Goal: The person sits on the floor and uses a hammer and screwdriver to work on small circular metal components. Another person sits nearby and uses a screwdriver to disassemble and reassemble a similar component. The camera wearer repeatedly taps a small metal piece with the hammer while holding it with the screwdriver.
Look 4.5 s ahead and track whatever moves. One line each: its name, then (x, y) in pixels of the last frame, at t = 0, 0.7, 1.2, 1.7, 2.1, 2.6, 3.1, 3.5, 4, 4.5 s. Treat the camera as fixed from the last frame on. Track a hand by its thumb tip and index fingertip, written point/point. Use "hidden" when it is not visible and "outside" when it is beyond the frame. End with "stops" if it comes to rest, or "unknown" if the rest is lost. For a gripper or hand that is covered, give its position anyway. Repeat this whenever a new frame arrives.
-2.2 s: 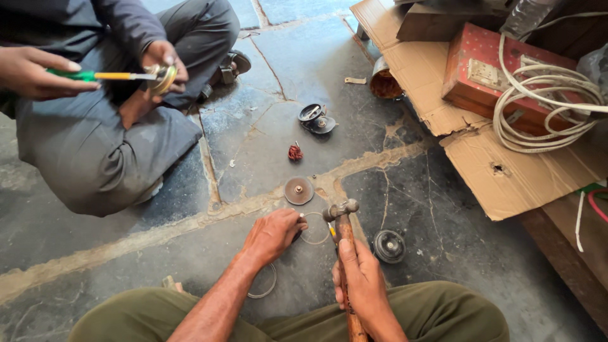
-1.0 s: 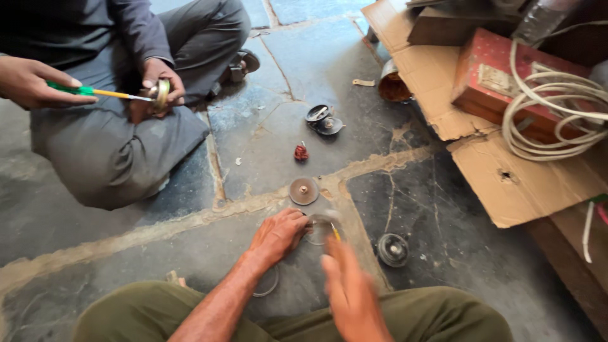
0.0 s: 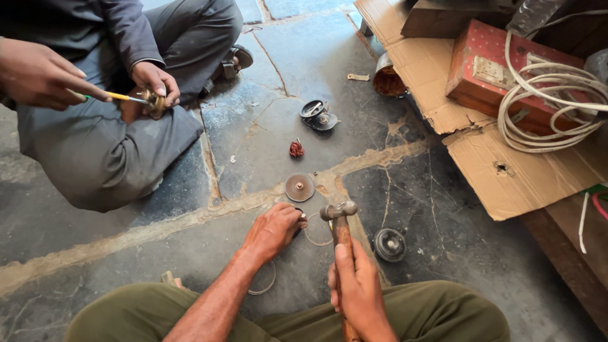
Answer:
ball-peen hammer with wooden handle: (343, 239) (331, 241) (351, 236) (349, 237) (325, 246) (326, 235) (347, 235) (347, 236) (358, 241) (343, 236)
right hand: (341, 247)/(331, 252) (327, 258)/(328, 243) (354, 238)/(337, 248) (351, 239)/(335, 248) (322, 255)/(319, 251) (323, 248)/(319, 254) (352, 236)/(334, 244) (347, 241)/(335, 247) (351, 255)/(347, 233) (345, 243)/(331, 251)

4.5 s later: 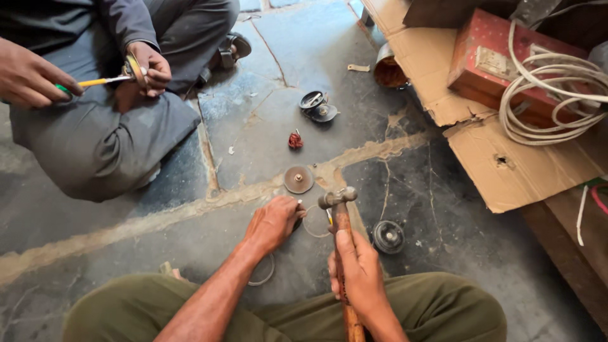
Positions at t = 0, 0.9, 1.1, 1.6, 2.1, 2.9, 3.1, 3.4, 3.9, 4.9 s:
ball-peen hammer with wooden handle: (342, 227) (345, 227) (328, 231) (355, 232) (346, 226) (356, 235) (359, 243) (327, 232) (347, 236) (346, 229)
right hand: (344, 235)/(329, 242) (344, 234)/(333, 238) (326, 243)/(328, 227) (342, 243)/(338, 232) (351, 230)/(333, 240) (356, 246)/(343, 233) (358, 252)/(349, 226) (326, 246)/(325, 240) (335, 250)/(339, 230) (347, 239)/(334, 242)

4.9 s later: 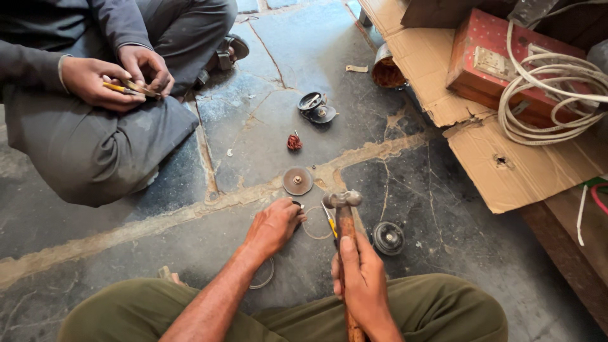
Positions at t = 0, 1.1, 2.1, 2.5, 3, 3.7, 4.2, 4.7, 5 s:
ball-peen hammer with wooden handle: (346, 231) (340, 232) (324, 237) (346, 227) (351, 224) (353, 226) (412, 241) (391, 242) (372, 227)
right hand: (346, 241)/(334, 244) (341, 239)/(331, 248) (323, 244)/(327, 227) (338, 242)/(341, 223) (357, 223)/(334, 230) (359, 225)/(336, 229) (415, 263)/(391, 231) (393, 260)/(369, 237) (373, 226)/(354, 226)

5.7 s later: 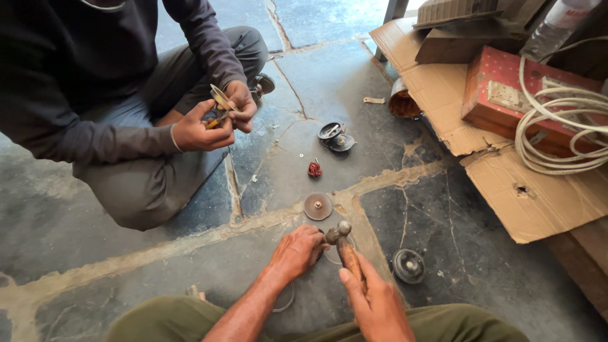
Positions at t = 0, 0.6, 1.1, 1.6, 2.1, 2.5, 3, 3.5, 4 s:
ball-peen hammer with wooden handle: (350, 260) (406, 264) (369, 252) (374, 254) (366, 257) (348, 263) (346, 259) (375, 260) (371, 256)
right hand: (343, 272)/(350, 248) (394, 282)/(404, 255) (364, 261)/(361, 249) (373, 258)/(362, 261) (360, 268)/(365, 240) (344, 278)/(348, 258) (346, 271)/(351, 256) (381, 252)/(361, 258) (371, 259)/(355, 256)

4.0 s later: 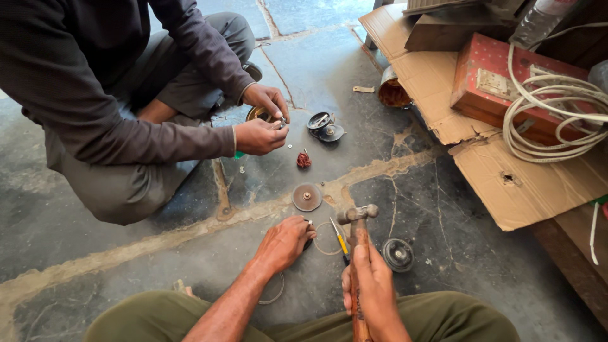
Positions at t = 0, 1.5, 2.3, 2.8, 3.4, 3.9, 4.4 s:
ball-peen hammer with wooden handle: (360, 244) (339, 251) (354, 246) (335, 256) (402, 272) (358, 244) (357, 246)
right hand: (360, 247)/(344, 245) (336, 262)/(342, 246) (353, 249)/(343, 260) (332, 266)/(341, 246) (392, 283)/(396, 251) (355, 247)/(343, 252) (358, 248)/(343, 254)

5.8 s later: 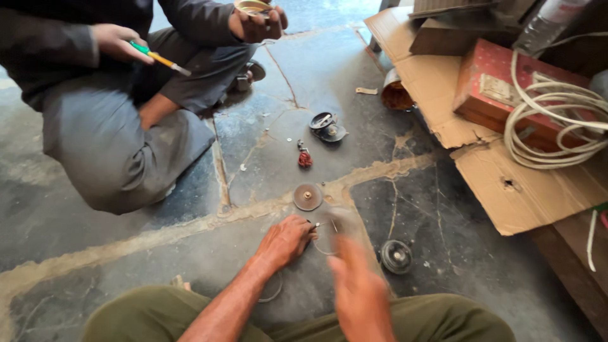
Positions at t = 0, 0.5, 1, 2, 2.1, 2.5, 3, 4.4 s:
ball-peen hammer with wooden handle: (349, 249) (360, 244) (357, 244) (340, 250) (336, 251) (387, 261) (354, 248) (342, 252)
right hand: (334, 262)/(344, 240) (358, 248)/(347, 244) (355, 250)/(344, 246) (338, 262)/(342, 242) (332, 261)/(338, 245) (370, 267)/(387, 242) (352, 251)/(342, 259) (337, 261)/(347, 236)

